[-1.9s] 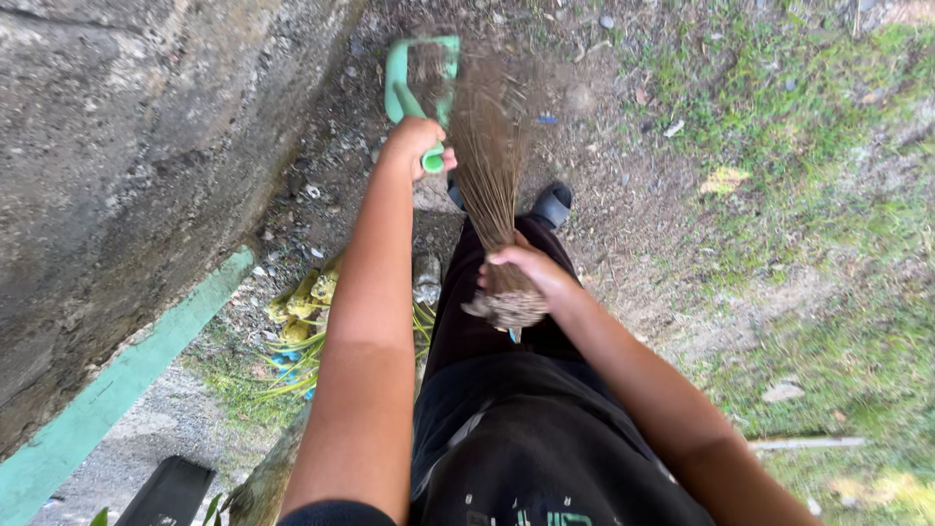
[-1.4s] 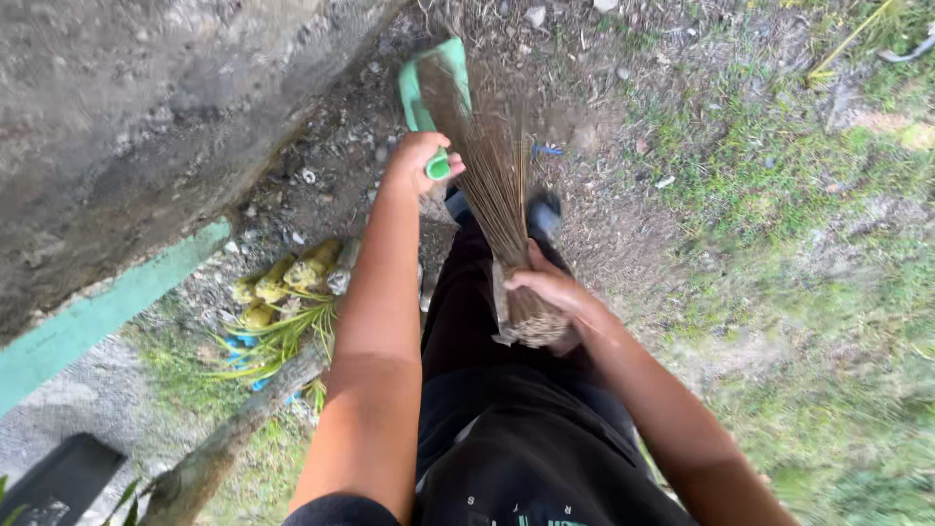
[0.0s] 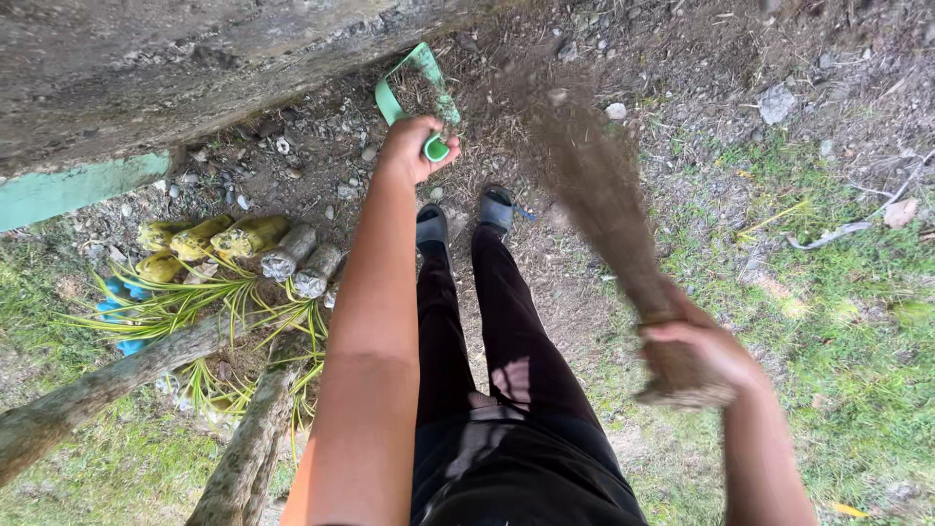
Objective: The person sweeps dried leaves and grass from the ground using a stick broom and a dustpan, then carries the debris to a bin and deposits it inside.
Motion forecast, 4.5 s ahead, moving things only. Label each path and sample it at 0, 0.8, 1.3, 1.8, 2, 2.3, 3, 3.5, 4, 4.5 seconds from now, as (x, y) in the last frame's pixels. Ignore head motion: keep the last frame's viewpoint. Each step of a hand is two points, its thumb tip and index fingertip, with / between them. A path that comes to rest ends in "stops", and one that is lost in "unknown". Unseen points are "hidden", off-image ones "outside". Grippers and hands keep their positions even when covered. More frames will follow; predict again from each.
brown stick broom: (617, 234) (585, 176) (487, 247) (564, 357) (564, 415) (553, 509) outside outside outside outside
green long-handled dustpan: (397, 110) (399, 120) (398, 182) (469, 336) (482, 402) (506, 479) outside outside outside outside
clump of dried leaves and grass: (416, 91) (417, 98) (393, 156) (455, 341) (465, 423) (489, 514) outside outside outside outside
left hand: (438, 123)/(439, 125) (435, 132)/(434, 133) (441, 212)/(437, 214) (506, 353)/(508, 350) (524, 414)/(527, 411) (551, 480)/(552, 477) outside outside outside outside
right hand: (654, 329)/(668, 287) (560, 270)/(583, 220) (520, 332)/(542, 269) (628, 406)/(607, 346) (640, 448)/(594, 379) outside/(576, 467) outside outside outside outside

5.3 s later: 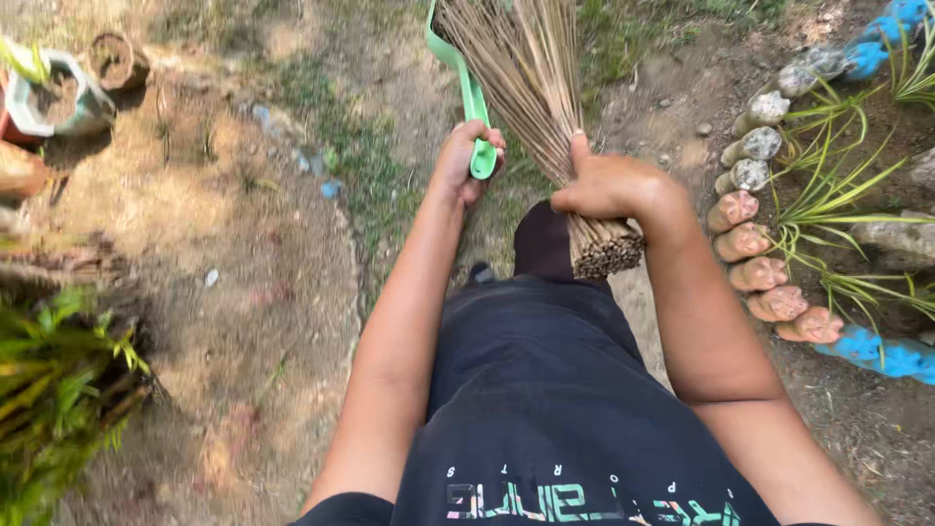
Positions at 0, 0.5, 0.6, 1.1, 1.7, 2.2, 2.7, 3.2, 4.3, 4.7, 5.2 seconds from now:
brown stick broom: (546, 114) outside outside outside outside outside outside outside outside outside outside
green long-handled dustpan: (462, 66) outside outside outside outside outside outside outside outside outside outside
clump of dried leaves and grass: (447, 22) outside outside outside outside outside outside outside hidden hidden hidden
left hand: (484, 128)/(487, 130) outside outside outside outside outside outside outside outside outside outside
right hand: (562, 202)/(594, 137) outside outside outside outside outside outside outside outside outside outside

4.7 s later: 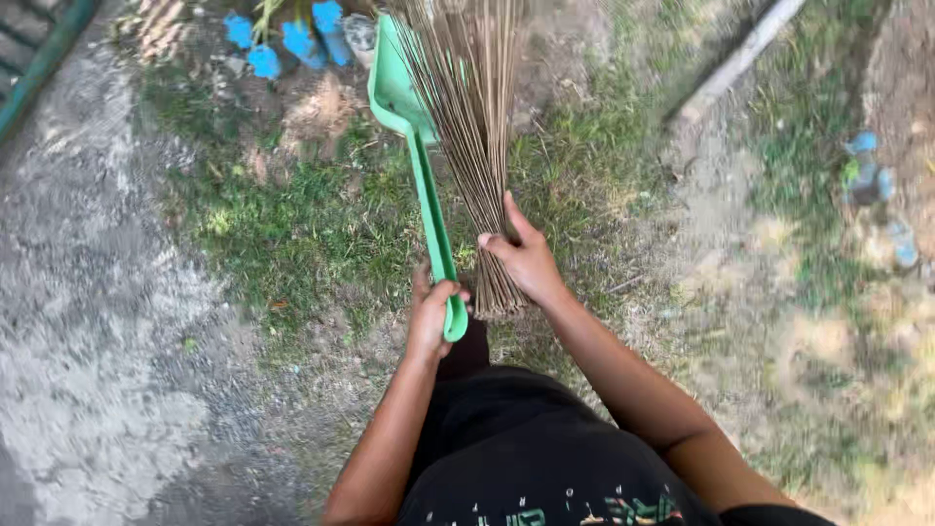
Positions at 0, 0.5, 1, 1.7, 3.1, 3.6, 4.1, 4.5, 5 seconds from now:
brown stick broom: (475, 146) outside outside outside outside outside outside outside outside
green long-handled dustpan: (412, 139) outside outside outside outside outside outside outside outside
left hand: (455, 297)/(438, 268) (556, 31)/(551, 16) outside outside outside outside outside outside outside
right hand: (487, 243)/(513, 198) outside outside outside outside outside outside outside outside

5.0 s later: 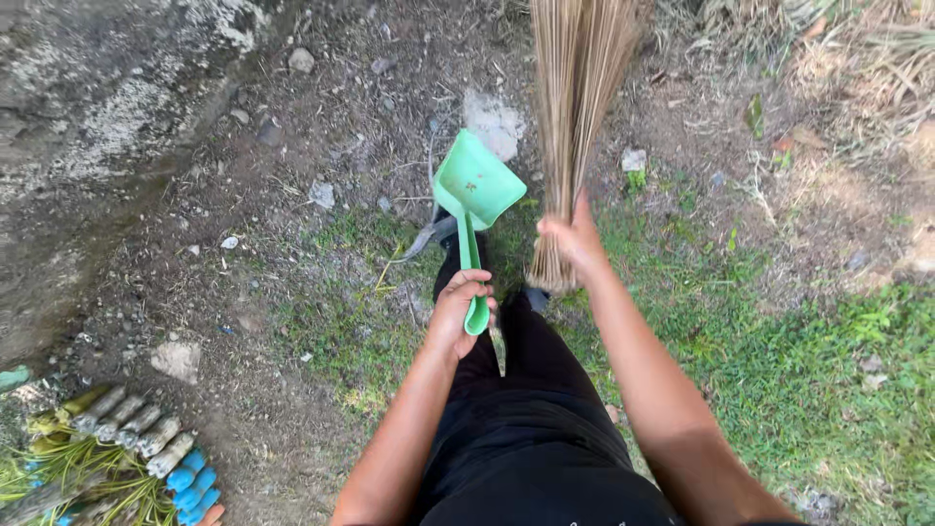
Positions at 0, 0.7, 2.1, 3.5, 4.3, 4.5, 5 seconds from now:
brown stick broom: (567, 139) (450, 16) outside (244, 15) (388, 9) (402, 9) (594, 31)
green long-handled dustpan: (466, 216) (310, 61) (298, 93) (296, 110) (264, 117) (272, 91) outside
left hand: (486, 290)/(488, 278) (333, 149)/(321, 123) (334, 160)/(337, 163) (318, 169)/(321, 174) (297, 156)/(299, 159) (300, 143)/(301, 145) (391, 68)/(391, 70)
right hand: (543, 226)/(579, 183) (446, 63)/(448, 80) outside/(249, 7) (279, 35)/(280, 44) (397, 67)/(400, 73) (415, 48)/(410, 62) (553, 124)/(568, 107)

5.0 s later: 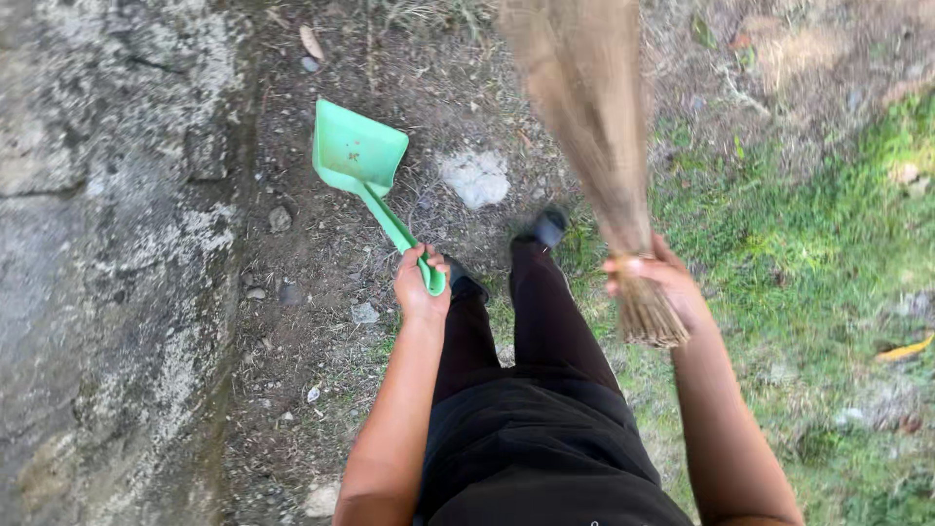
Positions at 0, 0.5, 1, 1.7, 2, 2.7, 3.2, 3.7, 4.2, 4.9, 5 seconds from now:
brown stick broom: (606, 161) (568, 102) (596, 147) (658, 150) (822, 135) outside outside outside outside outside outside
green long-handled dustpan: (365, 190) (481, 155) (490, 180) (506, 172) (601, 130) (823, 76) outside outside outside outside outside
left hand: (420, 250)/(419, 250) (510, 214)/(511, 215) (528, 226)/(526, 228) (531, 223)/(530, 226) (603, 211)/(599, 213) (823, 166)/(811, 166) (915, 104)/(901, 108) outside outside outside outside
right hand: (626, 266)/(614, 225) (580, 161)/(573, 174) (622, 197)/(605, 210) (720, 248)/(692, 226) (801, 152)/(780, 158) outside/(924, 95) outside outside outside outside outside

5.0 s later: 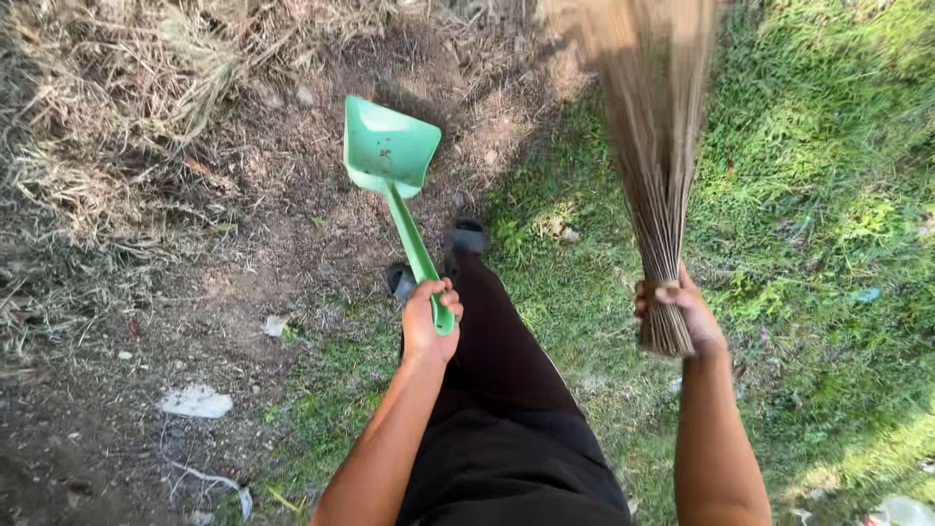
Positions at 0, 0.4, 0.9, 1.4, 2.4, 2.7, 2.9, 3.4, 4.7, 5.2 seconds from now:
brown stick broom: (657, 168) (609, 106) (614, 28) outside (539, 32) (713, 51) (642, 9) (492, 31) (495, 36) (425, 78)
green long-handled dustpan: (392, 190) (432, 175) (468, 124) (477, 117) (454, 108) (429, 114) (426, 120) (394, 101) outside (365, 19)
left hand: (438, 281)/(437, 280) (479, 264)/(479, 263) (515, 215)/(512, 215) (530, 195)/(528, 196) (511, 201)/(507, 201) (489, 193)/(484, 192) (477, 201)/(477, 200) (462, 207)/(459, 206) (423, 24)/outside (387, 146)/(374, 122)
right hand: (658, 292)/(660, 257) (662, 201)/(638, 180) (653, 92)/(631, 96) (782, 53)/(785, 22) (628, 141)/(595, 103) (743, 202)/(725, 131) (617, 123)/(637, 84) (513, 118)/(520, 64) (512, 124)/(504, 80) (487, 195)/(472, 139)

